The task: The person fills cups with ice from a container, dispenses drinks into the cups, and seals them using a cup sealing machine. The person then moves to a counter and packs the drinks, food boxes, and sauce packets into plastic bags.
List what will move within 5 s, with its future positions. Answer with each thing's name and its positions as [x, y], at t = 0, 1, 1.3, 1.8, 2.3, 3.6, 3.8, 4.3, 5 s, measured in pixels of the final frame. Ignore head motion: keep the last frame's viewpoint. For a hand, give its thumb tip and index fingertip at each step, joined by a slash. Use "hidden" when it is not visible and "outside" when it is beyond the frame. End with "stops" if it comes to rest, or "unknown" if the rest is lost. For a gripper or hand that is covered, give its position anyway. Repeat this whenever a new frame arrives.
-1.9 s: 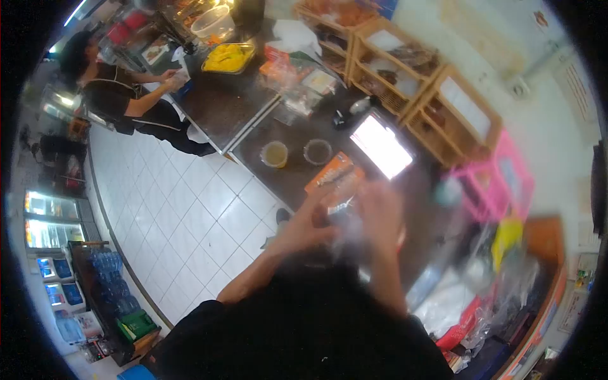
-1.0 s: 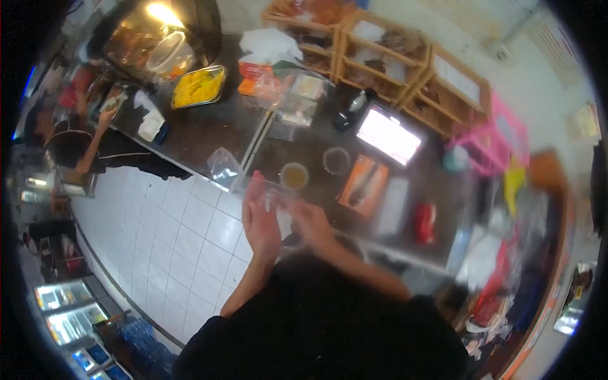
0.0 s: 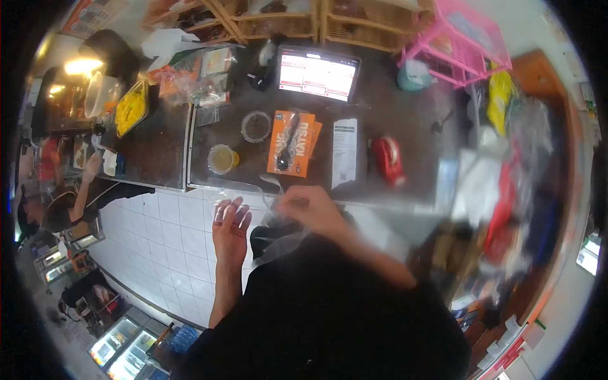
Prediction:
small clear plastic cup bag: [239, 198] [310, 197] [305, 198] [289, 214] [294, 215] [261, 191] [260, 200] [242, 195] [244, 195]
small clear plastic cup bag: [281, 246] [320, 233] [310, 234] hidden hidden hidden hidden hidden hidden
left hand: [233, 210]/[231, 200] [309, 217]/[304, 212] [298, 215]/[295, 210] [289, 212]/[282, 203] [287, 214]/[296, 202] [280, 214]/[288, 205] [269, 209]/[280, 201] [275, 225]/[281, 209] [243, 211]/[232, 216]
right hand: [282, 206]/[286, 207] [309, 212]/[308, 209] [297, 217]/[305, 211] [297, 213]/[306, 209] [296, 208]/[309, 209] [287, 215]/[268, 204] [284, 222]/[269, 211] [279, 230]/[256, 217] [294, 230]/[254, 215]

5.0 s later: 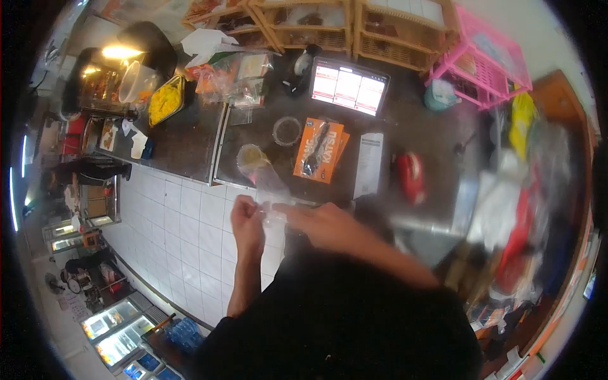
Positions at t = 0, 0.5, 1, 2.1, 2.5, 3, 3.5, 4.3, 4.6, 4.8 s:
sealed cup of yellow drink: [251, 159] [251, 159] [251, 159] [234, 159] [243, 158] [217, 147] [215, 139] [210, 128] stops
small clear plastic cup bag: [269, 190] [278, 204] [242, 197] [236, 169] [250, 171] [218, 148] [218, 134] [210, 123] stops
small clear plastic cup bag: hidden hidden hidden hidden hidden hidden [249, 167] [200, 145] [201, 150] [209, 153]
left hand: [266, 206]/[255, 208] [257, 201]/[248, 200] [227, 196]/[225, 181] [219, 155]/[230, 146] [216, 155]/[219, 156] [184, 130]/[190, 132] [200, 129]/[202, 131] [190, 148]/[196, 140] [191, 154]/[197, 146] [200, 157]/[204, 150]
right hand: [312, 228]/[277, 208] [306, 188]/[309, 181] [252, 178]/[252, 171] [228, 167]/[229, 145] [256, 163]/[258, 157] [235, 144]/[241, 144] [247, 127]/[243, 127] [227, 157]/[229, 151] [225, 153]/[226, 153] [227, 152]/[228, 153]

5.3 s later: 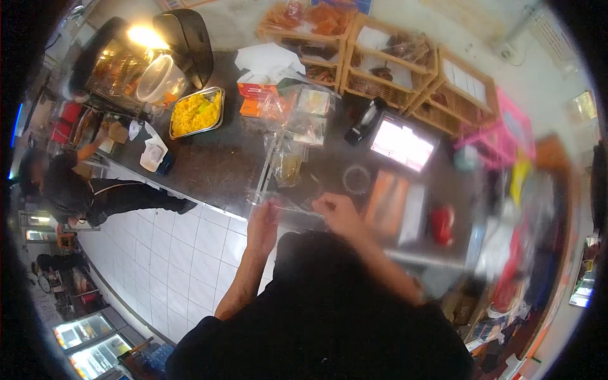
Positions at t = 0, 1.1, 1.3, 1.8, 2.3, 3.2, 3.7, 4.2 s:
small clear plastic cup bag: [290, 198] [321, 205] [318, 196] [320, 210] [310, 210] [308, 200] [312, 194] [304, 190]
left hand: [265, 204]/[267, 203] [310, 212]/[306, 205] [309, 211]/[304, 203] [312, 205]/[314, 201] [294, 203]/[293, 201] [309, 210]/[301, 203] [298, 198]/[295, 193] [310, 205]/[315, 198]
right hand: [316, 204]/[314, 207] [323, 205]/[321, 207] [326, 203]/[325, 208] [317, 208]/[321, 207] [327, 203]/[335, 206] [317, 211]/[320, 205] [335, 195]/[339, 192] [325, 200]/[329, 197]

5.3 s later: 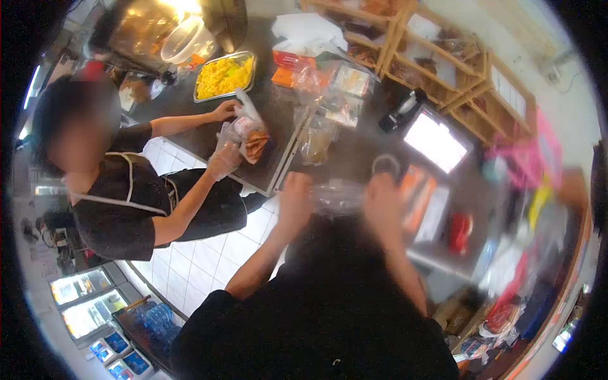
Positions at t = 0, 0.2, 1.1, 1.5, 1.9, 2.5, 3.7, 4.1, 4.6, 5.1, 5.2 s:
sealed cup of dark drink: [386, 168] [386, 168] [348, 176] [347, 190] [348, 187] [359, 173] [353, 173] stops
small clear plastic cup bag: [336, 199] [315, 193] [334, 172] [346, 193] [348, 188] [354, 169] stops
large translucent carrier bag: [502, 272] [502, 272] [502, 272] [502, 272] [502, 272] [502, 272] [536, 280] [542, 248] [454, 280] [397, 279] [411, 270]
left hand: [311, 187]/[312, 178] [295, 185]/[297, 175] [337, 175]/[348, 171] [332, 182]/[330, 181] [334, 172]/[335, 178] [347, 160]/[338, 169] [512, 263]/[514, 244] [543, 234]/[536, 241] [476, 310]/[464, 319] [367, 293]/[355, 293] [406, 291]/[400, 290]
right hand: [370, 189]/[371, 186] [349, 197]/[351, 187] [346, 187]/[347, 160] [363, 187]/[374, 182] [375, 190]/[376, 192] [503, 276]/[502, 277] [547, 271]/[546, 268] [562, 241]/[554, 242] [464, 267]/[452, 267] [424, 277]/[419, 277] [404, 293]/[402, 287]

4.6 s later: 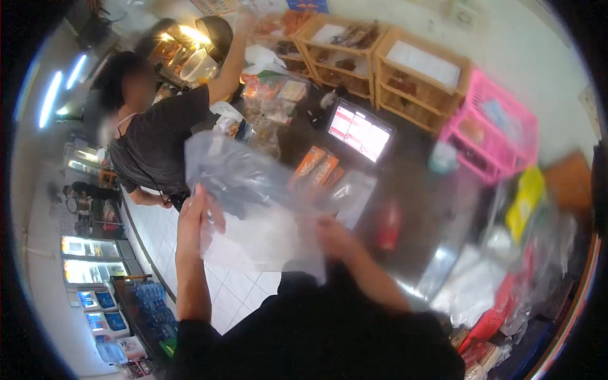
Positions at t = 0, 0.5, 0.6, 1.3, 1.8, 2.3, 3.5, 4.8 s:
large translucent carrier bag: [257, 204] [257, 224] [267, 217] [235, 196] [268, 189] [224, 192] [244, 181] [268, 199]
orange katsu box with spoon: [313, 168] [313, 168] [313, 168] [313, 168] [311, 174] [296, 136] [292, 156] [292, 156]
orange katsu box: [333, 178] [333, 178] [333, 178] [333, 178] [333, 178] [333, 178] [320, 180] [299, 200]
left hand: [200, 184]/[214, 211] [230, 226]/[225, 225] [254, 231]/[254, 232] [218, 194]/[214, 192] [247, 193]/[249, 187] [216, 191]/[213, 190] [236, 173]/[245, 164] [235, 181]/[238, 179]
right hand: [317, 225]/[305, 222] [267, 220]/[268, 222] [250, 230]/[257, 230] [249, 191]/[257, 193] [296, 162]/[315, 152] [281, 131]/[304, 106] [304, 182]/[322, 162] [287, 215]/[293, 209]

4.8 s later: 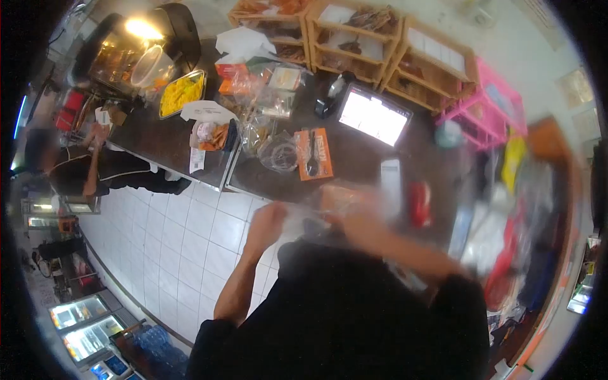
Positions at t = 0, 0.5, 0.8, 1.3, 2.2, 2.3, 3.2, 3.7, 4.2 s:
large translucent carrier bag: [318, 211] [335, 212] [343, 214] [337, 208] [337, 201] [336, 203] [329, 207] [349, 201] [326, 212]
orange katsu box with spoon: [313, 154] [313, 154] [313, 154] [313, 154] [313, 154] [313, 154] [298, 152] [342, 203] [319, 209]
orange katsu box: [340, 202] [326, 208] [331, 215] [325, 213] [330, 203] [328, 201] [330, 205] hidden hidden
left hand: [276, 201]/[275, 197] [304, 209]/[310, 181] [305, 217]/[315, 187] [261, 204]/[265, 190] [316, 206]/[309, 201] [304, 209]/[300, 202] [288, 197]/[295, 188] [313, 195]/[317, 181] [295, 213]/[299, 202]
right hand: [337, 222]/[340, 214] [340, 227]/[336, 198] [379, 226]/[387, 213] [325, 221]/[332, 193] [331, 209]/[336, 190] [324, 211]/[322, 200] [309, 174]/[310, 114] [328, 220]/[321, 194] [278, 169]/[265, 133]

